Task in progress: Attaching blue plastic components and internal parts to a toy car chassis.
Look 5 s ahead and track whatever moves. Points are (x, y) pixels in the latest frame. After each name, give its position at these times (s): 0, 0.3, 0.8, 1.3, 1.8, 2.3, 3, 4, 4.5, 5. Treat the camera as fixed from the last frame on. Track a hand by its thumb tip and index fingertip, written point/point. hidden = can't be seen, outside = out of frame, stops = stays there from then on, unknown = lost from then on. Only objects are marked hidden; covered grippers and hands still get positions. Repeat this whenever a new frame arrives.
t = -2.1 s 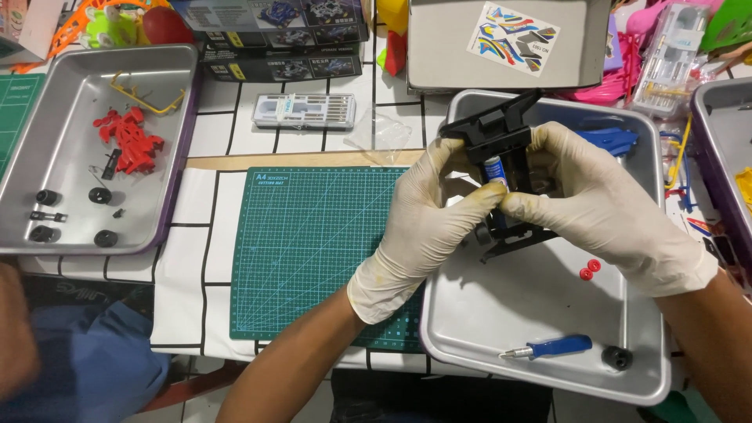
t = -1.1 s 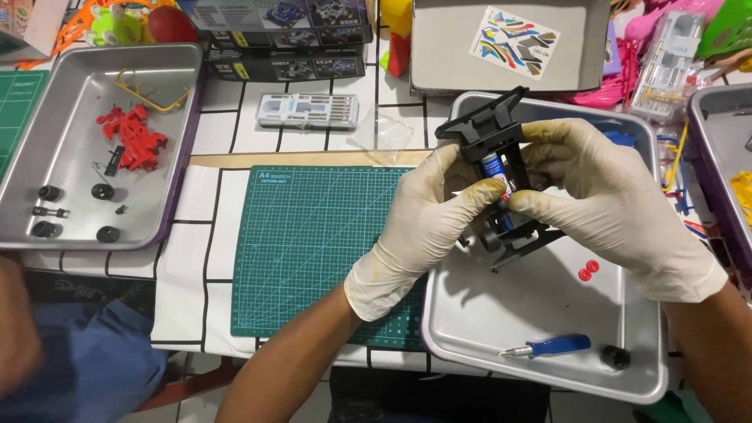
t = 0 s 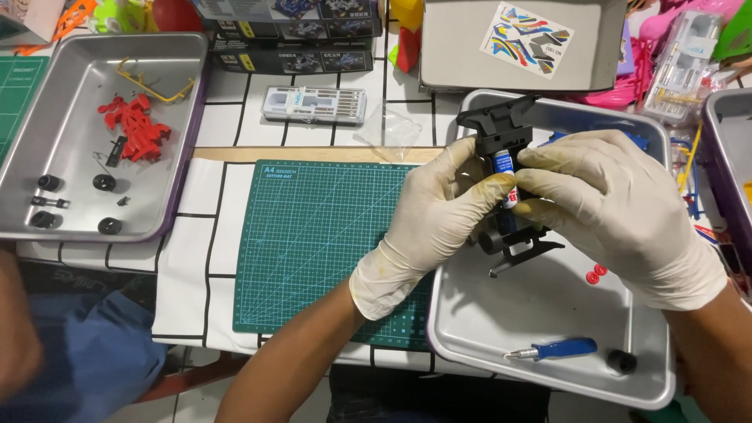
black toy car chassis: (505, 179) (504, 178) (505, 178) (512, 177) (516, 173) stops
blue and white AA battery: (506, 183) (505, 181) (507, 185) (508, 188) (512, 190) (511, 188) (510, 190) (513, 182) (592, 135) (578, 144)
left hand: (509, 179)/(514, 145) (508, 176)/(510, 143) (510, 179)/(513, 145) (512, 186)/(514, 153) (512, 190)/(513, 155) (514, 187)/(510, 150) (514, 186)/(509, 147) (509, 186)/(496, 144) stops
right hand: (514, 201)/(521, 168) (516, 199)/(522, 167) (515, 200)/(520, 179) (534, 191)/(535, 174) (523, 218)/(531, 137) (530, 215)/(529, 132) (539, 207)/(530, 140) (510, 201)/(534, 173) (598, 136)/(609, 135) (583, 146)/(592, 137)

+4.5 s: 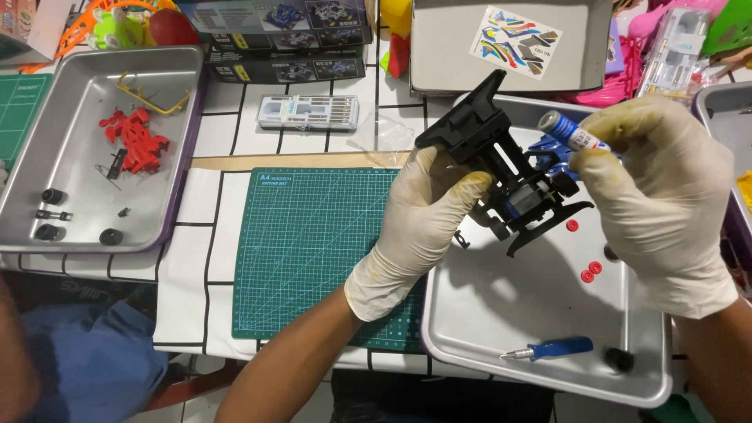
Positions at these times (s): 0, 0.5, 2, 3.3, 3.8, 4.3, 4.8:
black toy car chassis: (498, 167) (500, 169) (495, 167) (536, 160) (507, 109) (536, 123) (470, 105)
blue and white AA battery: (573, 135) (560, 144) (510, 179) (594, 144) (629, 131) (599, 138) (592, 150)
left hand: (484, 176)/(475, 146) (486, 178)/(477, 146) (495, 183)/(488, 129) (462, 157)/(486, 142) (460, 158)/(443, 133) (500, 195)/(499, 146) (482, 174)/(461, 145)
right hand: (579, 135)/(590, 134) (565, 146)/(574, 137) (514, 193)/(546, 174) (633, 138)/(618, 125) (654, 122)/(672, 99) (614, 128)/(626, 107) (601, 133)/(625, 128)

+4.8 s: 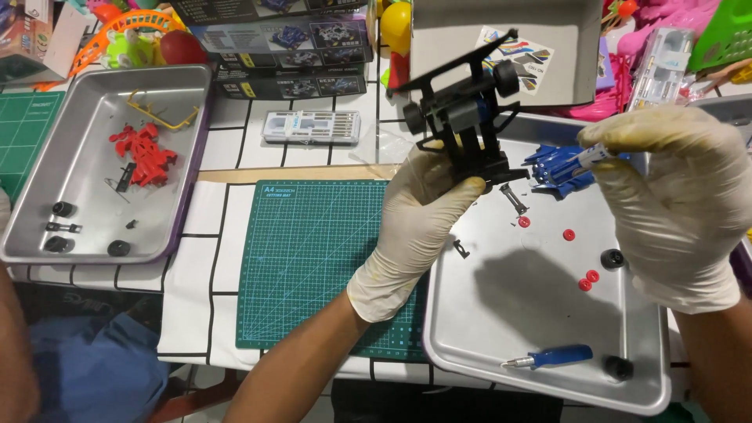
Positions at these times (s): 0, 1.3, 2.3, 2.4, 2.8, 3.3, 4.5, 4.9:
black toy car chassis: (465, 120) (509, 142) (512, 140) (508, 139) (477, 128) (481, 130) (499, 152) (512, 157)
blue and white AA battery: (580, 162) hidden (591, 195) (606, 185) (565, 177) (559, 170) (519, 174) (529, 168)
left hand: (478, 185)/(457, 157) (504, 211)/(495, 166) (504, 213)/(485, 162) (504, 212)/(484, 166) (477, 189)/(463, 156) (482, 190)/(466, 154) (517, 219)/(498, 161) (523, 226)/(506, 180)
right hand: (589, 146)/(611, 141) (530, 196)/(520, 174) (544, 182)/(553, 170) (570, 177)/(573, 158) (554, 191)/(545, 151) (548, 186)/(535, 158) (519, 178)/(539, 176) (523, 176)/(550, 180)

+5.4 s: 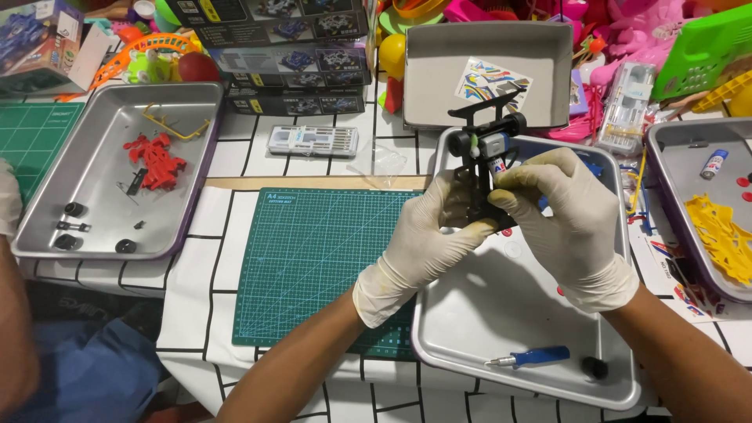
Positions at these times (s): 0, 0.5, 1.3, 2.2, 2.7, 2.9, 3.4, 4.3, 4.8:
black toy car chassis: (484, 162) (479, 159) (486, 161) (471, 167) (473, 165) (482, 166) (472, 169) (463, 182) (462, 180)
blue and white AA battery: (498, 169) (492, 173) (497, 180) (477, 184) (479, 189) (488, 186) (495, 179) (475, 198) (477, 193)
left hand: (496, 227)/(481, 184) (489, 220)/(476, 169) (489, 224)/(476, 179) (478, 199)/(471, 177) (476, 199)/(487, 189) (484, 199)/(483, 168) (478, 200)/(471, 160) (471, 197)/(463, 169) (470, 195)/(467, 163)
right hand: (494, 188)/(507, 178) (493, 200)/(500, 175) (504, 200)/(518, 173) (491, 196)/(495, 182) (490, 192)/(495, 168) (495, 188)/(501, 171) (498, 188)/(504, 170) (477, 223)/(479, 191) (487, 212)/(487, 193)

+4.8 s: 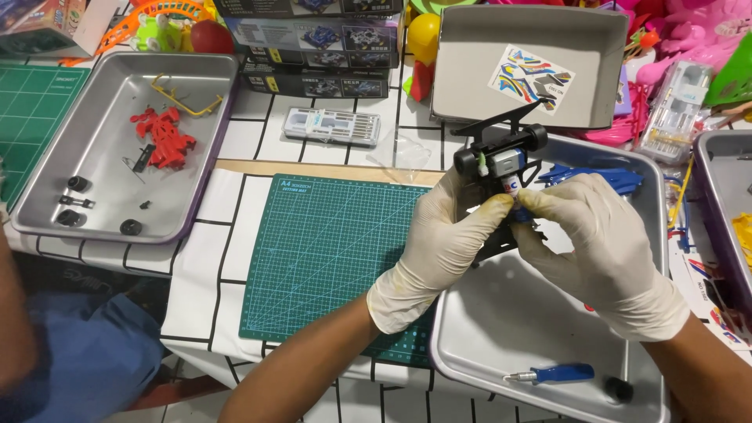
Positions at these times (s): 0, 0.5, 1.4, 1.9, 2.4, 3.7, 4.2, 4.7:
black toy car chassis: (499, 180) (513, 198) (528, 207) (499, 182) (496, 176) stops
blue and white AA battery: (515, 195) (584, 145) (588, 147) (572, 156) (516, 199) (509, 191) stops
left hand: (508, 197)/(506, 161) (517, 216)/(514, 175) (526, 235)/(538, 186) (502, 199)/(502, 168) (504, 200)/(499, 162) (505, 198)/(505, 180) (505, 196)/(506, 184) (508, 201)/(506, 196)
right hand: (523, 216)/(527, 196) (539, 196)/(567, 162) (562, 199)/(574, 165) (575, 192)/(568, 169) (522, 223)/(517, 196) (521, 229)/(522, 200) (523, 210)/(533, 196) (519, 215)/(528, 207)

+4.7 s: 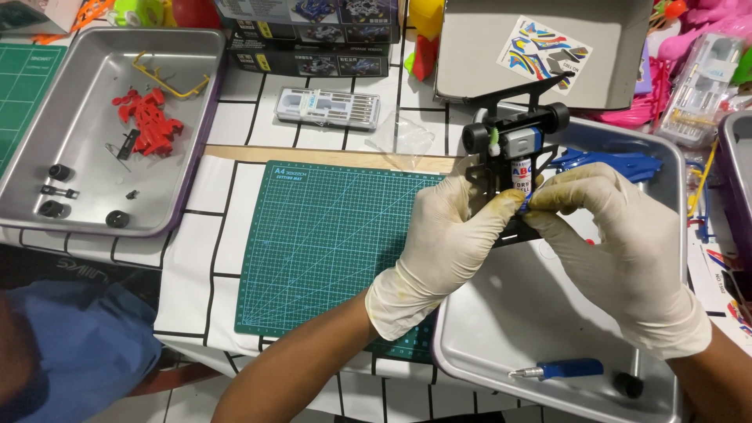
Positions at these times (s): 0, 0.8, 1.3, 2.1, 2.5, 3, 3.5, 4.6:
black toy car chassis: (510, 162) (498, 160) (504, 159) (525, 173) (534, 178) (526, 177) (528, 174) (536, 184)
blue and white AA battery: (522, 182) (506, 176) (513, 176) (551, 194) (548, 201) (539, 195) stops
left hand: (519, 194)/(516, 187) (515, 182)/(516, 165) (516, 196)/(511, 163) (531, 210)/(531, 167) (536, 219)/(537, 197) (530, 210)/(530, 171) (535, 222)/(534, 177) (537, 221)/(536, 182)
right hand: (530, 209)/(541, 201) (553, 186)/(553, 181) (536, 204)/(538, 187) (562, 185)/(582, 181) (561, 189)/(577, 178) (544, 196)/(557, 175) (542, 192)/(580, 176) (553, 209)/(595, 134)

